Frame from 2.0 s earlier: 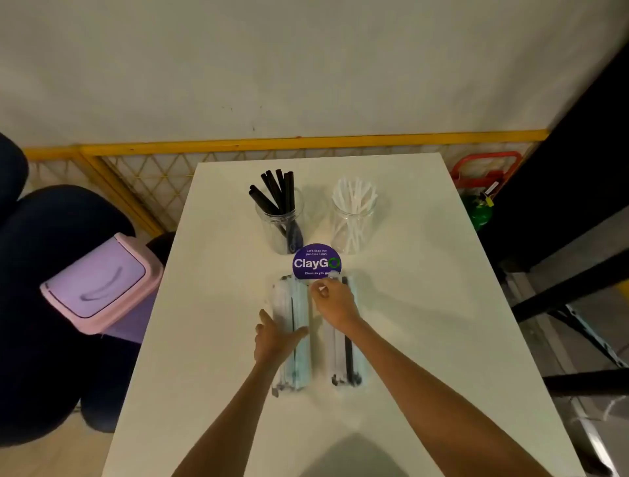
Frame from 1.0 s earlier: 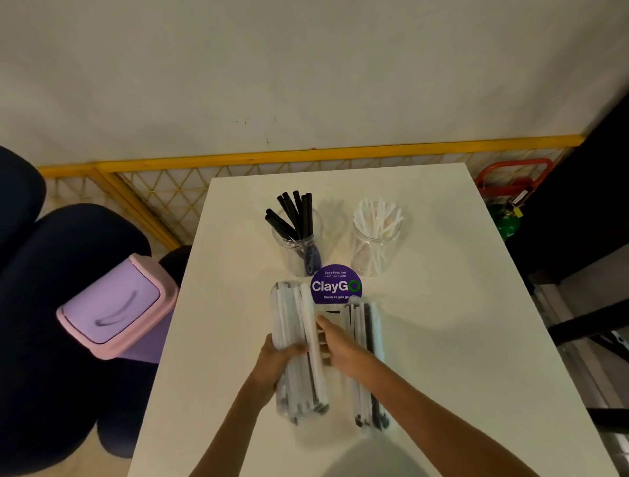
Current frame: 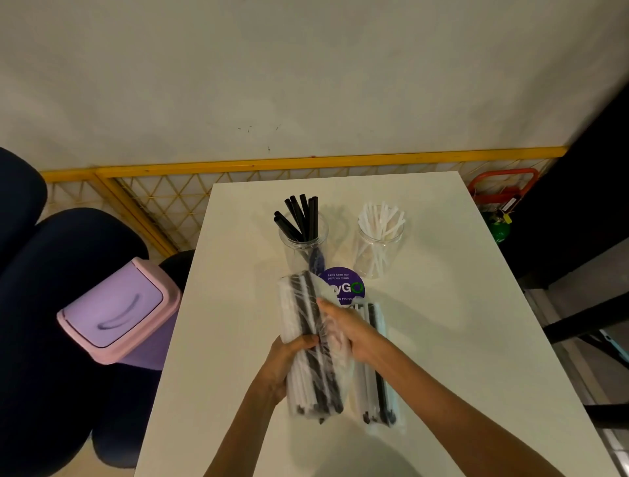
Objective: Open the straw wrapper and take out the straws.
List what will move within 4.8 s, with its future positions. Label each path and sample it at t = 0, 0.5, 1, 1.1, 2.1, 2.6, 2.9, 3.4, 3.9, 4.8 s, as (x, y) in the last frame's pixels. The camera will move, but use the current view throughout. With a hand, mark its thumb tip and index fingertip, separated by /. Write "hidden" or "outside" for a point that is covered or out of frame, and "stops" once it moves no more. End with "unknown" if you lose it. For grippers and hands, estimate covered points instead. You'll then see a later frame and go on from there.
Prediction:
clear plastic bag of straws: (313, 346) (310, 342) (306, 326) (303, 325) (291, 353) (289, 353) (286, 349) (286, 356) (285, 365) (263, 334)
left hand: (323, 347)/(323, 333) (318, 341)/(317, 327) (302, 343)/(304, 330) (295, 350)/(296, 335) (284, 358)/(285, 350) (260, 337)/(234, 328) (264, 346)/(252, 329) (276, 306)/(278, 322) (268, 337)/(268, 321) (210, 328)/(216, 313)
right hand: (310, 296)/(308, 315) (306, 304)/(307, 307) (356, 247)/(364, 250) (370, 227)/(397, 235) (324, 328)/(332, 321) (326, 328)/(331, 329) (318, 331)/(322, 334) (273, 338)/(272, 332) (307, 317)/(316, 280) (314, 237)/(313, 252)

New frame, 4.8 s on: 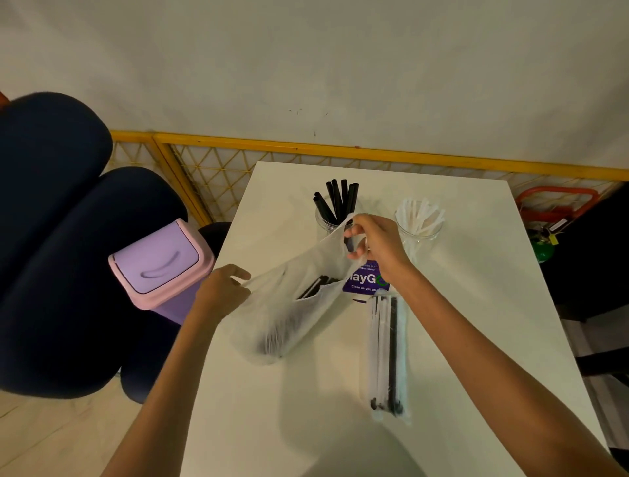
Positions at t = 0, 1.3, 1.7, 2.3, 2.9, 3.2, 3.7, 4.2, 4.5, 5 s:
clear plastic bag of straws: (290, 303) (294, 312) (296, 299) (299, 298) (299, 291) (298, 280) (301, 300) (296, 313) (295, 320) (295, 318)
left hand: (242, 290)/(248, 278) (255, 320)/(256, 330) (267, 322)/(266, 331) (252, 297)/(261, 295) (282, 288)/(272, 305) (297, 272)/(255, 246) (261, 287)/(265, 284) (253, 289)/(266, 293) (220, 306)/(234, 309) (266, 318)/(224, 305)
right hand: (352, 219)/(349, 233) (336, 285)/(328, 287) (343, 262)/(332, 261) (346, 266)/(341, 267) (353, 253)/(341, 251) (344, 262)/(334, 253) (325, 288)/(333, 288) (350, 272)/(350, 282) (350, 282)/(347, 288) (339, 295)/(342, 302)

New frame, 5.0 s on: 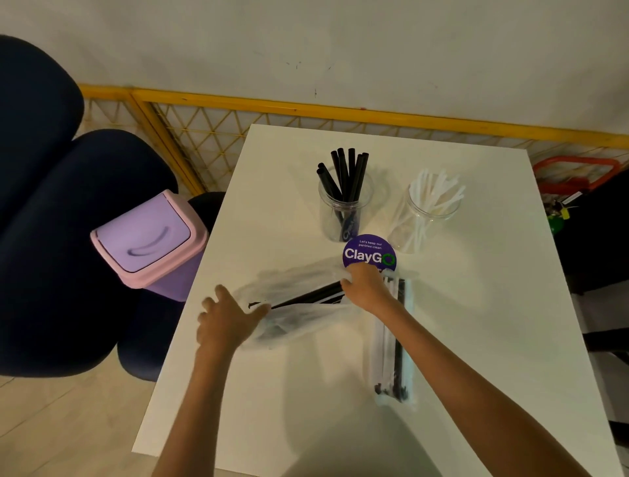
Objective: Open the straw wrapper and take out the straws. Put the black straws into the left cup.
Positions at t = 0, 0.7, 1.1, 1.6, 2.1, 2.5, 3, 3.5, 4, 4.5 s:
clear plastic bag of straws: (297, 303) (299, 301) (299, 299) (300, 303) (306, 304) (307, 298) (310, 312) (308, 315) (313, 321) (313, 321)
bunch of black and white straws: hidden hidden hidden (300, 302) (307, 302) (309, 295) (312, 299) (314, 298) (338, 252) (381, 288)
left hand: (266, 304)/(219, 289) (239, 298)/(238, 294) (249, 315)/(243, 325) (269, 299)/(239, 282) (246, 309)/(249, 298) (319, 293)/(324, 282) (325, 299)/(315, 287) (323, 298)/(319, 293) (359, 227)/(359, 238) (406, 263)/(402, 270)
right hand: (344, 278)/(347, 285) (351, 269)/(356, 284) (369, 253)/(360, 254) (344, 280)/(357, 258) (356, 276)/(357, 252) (356, 281)/(357, 245) (358, 278)/(352, 242) (350, 284)/(350, 254) (342, 253)/(329, 274) (358, 299)/(369, 312)

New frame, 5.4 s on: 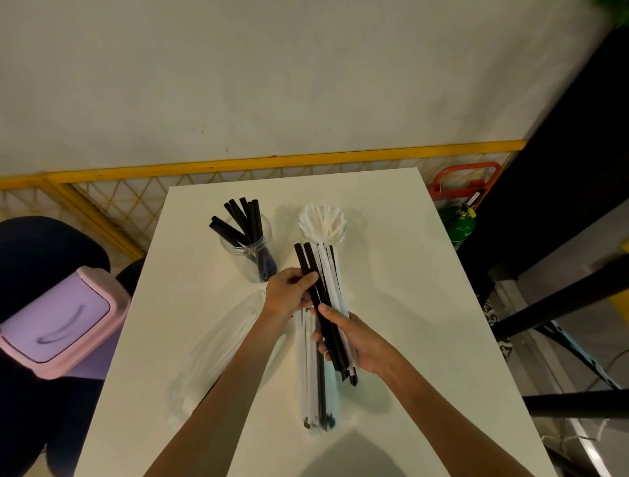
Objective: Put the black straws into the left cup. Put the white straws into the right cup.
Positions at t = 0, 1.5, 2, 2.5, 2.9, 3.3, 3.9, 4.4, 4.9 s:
bunch of black and white straws: (328, 311) (295, 283) (301, 286) (300, 283) (299, 284) (296, 286) (303, 289) (299, 282) (305, 282)
black straw: (316, 305) (235, 238) hidden hidden hidden hidden hidden hidden hidden
black straw: (326, 309) (286, 286) (242, 230) (240, 232) hidden hidden hidden hidden hidden
black straw: hidden (295, 284) (299, 289) (298, 287) (296, 288) (293, 290) (222, 195) (242, 230) hidden
left hand: (315, 277)/(312, 278) (246, 224)/(237, 205) (226, 200)/(197, 173) (225, 209)/(212, 182) (232, 219)/(226, 197) (281, 243)/(271, 245) (203, 165)/(172, 140) (235, 206)/(229, 184) (243, 213)/(238, 195)
right hand: (316, 305)/(306, 315) (281, 284)/(271, 287) (284, 287)/(276, 289) (290, 270)/(274, 280) (290, 271)/(273, 283) (285, 275)/(269, 285) (290, 282)/(281, 291) (285, 277)/(278, 288) (292, 276)/(284, 284)

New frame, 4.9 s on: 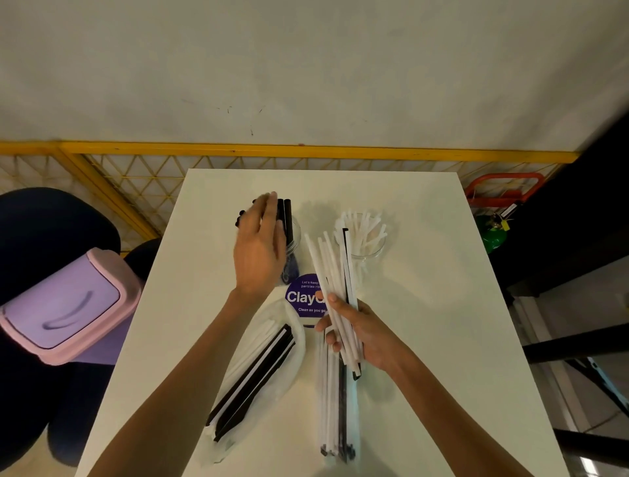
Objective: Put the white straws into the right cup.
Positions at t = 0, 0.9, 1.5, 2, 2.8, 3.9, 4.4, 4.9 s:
bunch of black and white straws: (340, 303) (385, 303) (407, 300) (405, 301) (397, 304) (404, 306) (395, 301) (388, 301)
small bunch of white straws: hidden (362, 286) (356, 203) (364, 246) hidden hidden hidden hidden
white straw: hidden hidden hidden hidden (385, 289) (368, 246) hidden hidden
white straw: hidden hidden hidden hidden hidden (409, 301) (394, 291) (375, 277)
black straw: (351, 303) (401, 306) (410, 304) (406, 304) (399, 305) (400, 307) (395, 301) (393, 303)
left hand: (277, 218)/(271, 196) (367, 254)/(369, 261) (355, 174)/(354, 178) (357, 224)/(362, 207) (386, 263)/(384, 265) (365, 225)/(370, 198) (380, 241)/(371, 231) (369, 254)/(370, 256)
right hand: (326, 295)/(315, 302) (378, 294)/(356, 301) (390, 290)/(374, 293) (396, 281)/(370, 289) (386, 286)/(360, 286) (413, 282)/(383, 309) (397, 279)/(391, 311) (387, 287)/(385, 315)

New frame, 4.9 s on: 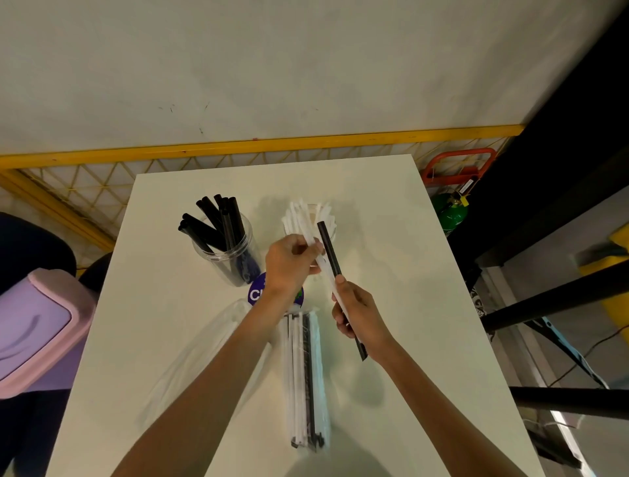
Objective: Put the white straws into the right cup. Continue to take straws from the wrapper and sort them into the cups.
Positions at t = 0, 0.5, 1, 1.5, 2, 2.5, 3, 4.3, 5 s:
clear plastic bag of straws: (204, 377) (204, 377) (204, 377) (204, 377) (204, 377) (204, 377) (204, 377) (210, 390) (205, 384)
white straw: (324, 268) (291, 192) (316, 240) hidden hidden hidden hidden hidden hidden
black straw: (343, 291) (350, 291) (348, 289) (322, 290) (232, 239) (207, 230) (217, 243) hidden hidden
left hand: (317, 245)/(317, 247) (278, 140)/(244, 91) (312, 224)/(316, 207) (296, 231)/(289, 213) (211, 200)/(167, 170) (193, 198)/(169, 171) (217, 229)/(213, 209) (240, 350)/(228, 348) (229, 352)/(214, 349)
right hand: (336, 276)/(336, 304) (345, 274)/(331, 291) (345, 272)/(329, 289) (318, 272)/(301, 291) (284, 276)/(268, 290) (272, 287)/(259, 292) (258, 303)/(254, 298) (249, 333)/(250, 334) (247, 332)/(250, 326)

